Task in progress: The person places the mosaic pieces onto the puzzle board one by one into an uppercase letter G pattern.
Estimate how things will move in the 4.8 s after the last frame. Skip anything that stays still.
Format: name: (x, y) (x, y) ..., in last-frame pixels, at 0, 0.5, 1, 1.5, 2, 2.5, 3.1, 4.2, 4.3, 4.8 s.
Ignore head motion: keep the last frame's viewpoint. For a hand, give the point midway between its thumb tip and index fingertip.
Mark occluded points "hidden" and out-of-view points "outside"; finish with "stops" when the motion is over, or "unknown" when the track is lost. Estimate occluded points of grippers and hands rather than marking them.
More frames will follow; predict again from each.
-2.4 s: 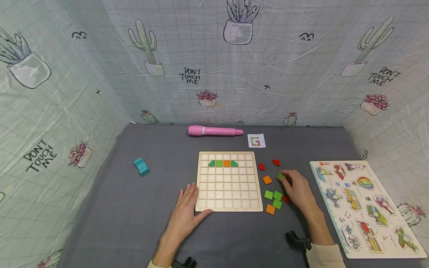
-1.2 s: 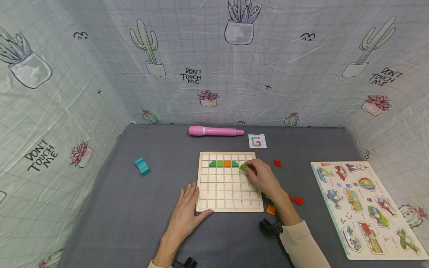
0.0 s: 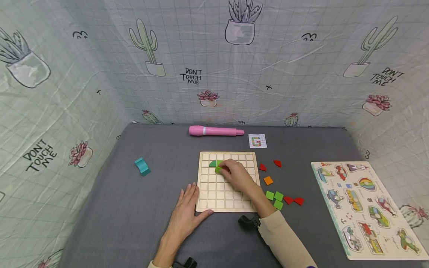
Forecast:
right hand: (217, 170) (213, 169) (211, 169) (212, 170) (219, 168) (235, 168) (253, 172) (268, 181) (268, 180) (265, 175)

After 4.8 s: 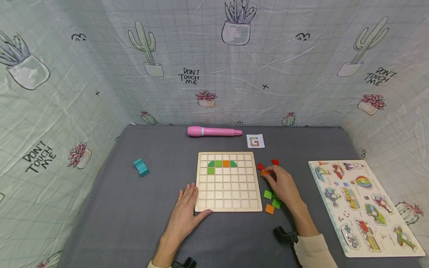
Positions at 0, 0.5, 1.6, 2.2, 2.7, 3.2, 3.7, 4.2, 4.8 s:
orange square tile: (264, 173) (250, 171) (218, 175) (210, 178) stops
right hand: (263, 175) (249, 172) (217, 175) (210, 178) (210, 178) (213, 178) (224, 177) (236, 178) (250, 183)

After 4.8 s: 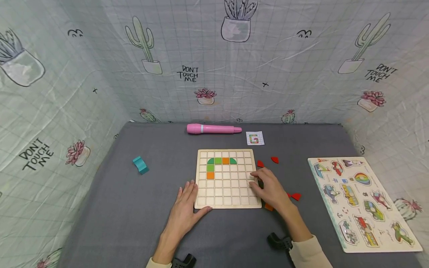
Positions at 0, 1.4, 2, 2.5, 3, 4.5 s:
green square tile: hidden (271, 188) (261, 181) (243, 177) (225, 177) (209, 184)
right hand: (249, 180) (264, 190) (258, 182) (242, 181) (224, 179) (209, 183)

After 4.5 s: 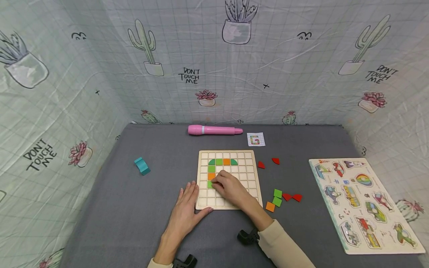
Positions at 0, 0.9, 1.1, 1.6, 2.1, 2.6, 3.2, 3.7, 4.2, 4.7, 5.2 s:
red quarter-circle tile: (276, 161) (276, 161) (276, 161) (276, 161) (276, 159) (276, 158) (277, 159) (275, 159) (263, 162) (246, 167) (229, 176)
right hand: (210, 184) (229, 175) (236, 172) (254, 165) (266, 160) (274, 158) (276, 160) (273, 160) (261, 162) (245, 168) (229, 177)

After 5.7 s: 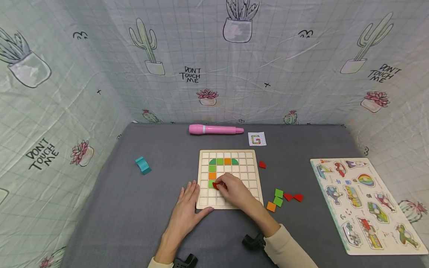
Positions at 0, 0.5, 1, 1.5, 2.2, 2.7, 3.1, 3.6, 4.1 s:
right hand: (215, 186) (211, 191) (211, 192) (211, 192) (226, 186) (244, 182) (256, 184) (271, 187) (276, 193)

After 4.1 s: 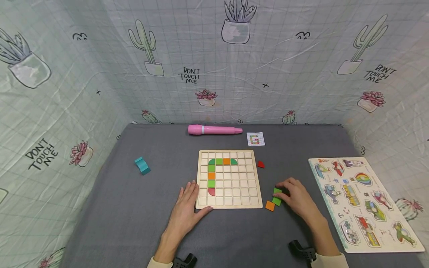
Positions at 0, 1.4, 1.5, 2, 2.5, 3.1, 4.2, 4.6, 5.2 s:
green square tile: (277, 192) (258, 183) (255, 183) (240, 185) (225, 189) (219, 192) stops
right hand: (275, 192) (258, 185) (255, 185) (239, 186) (225, 189) (219, 192) (220, 190) (228, 187) (242, 184)

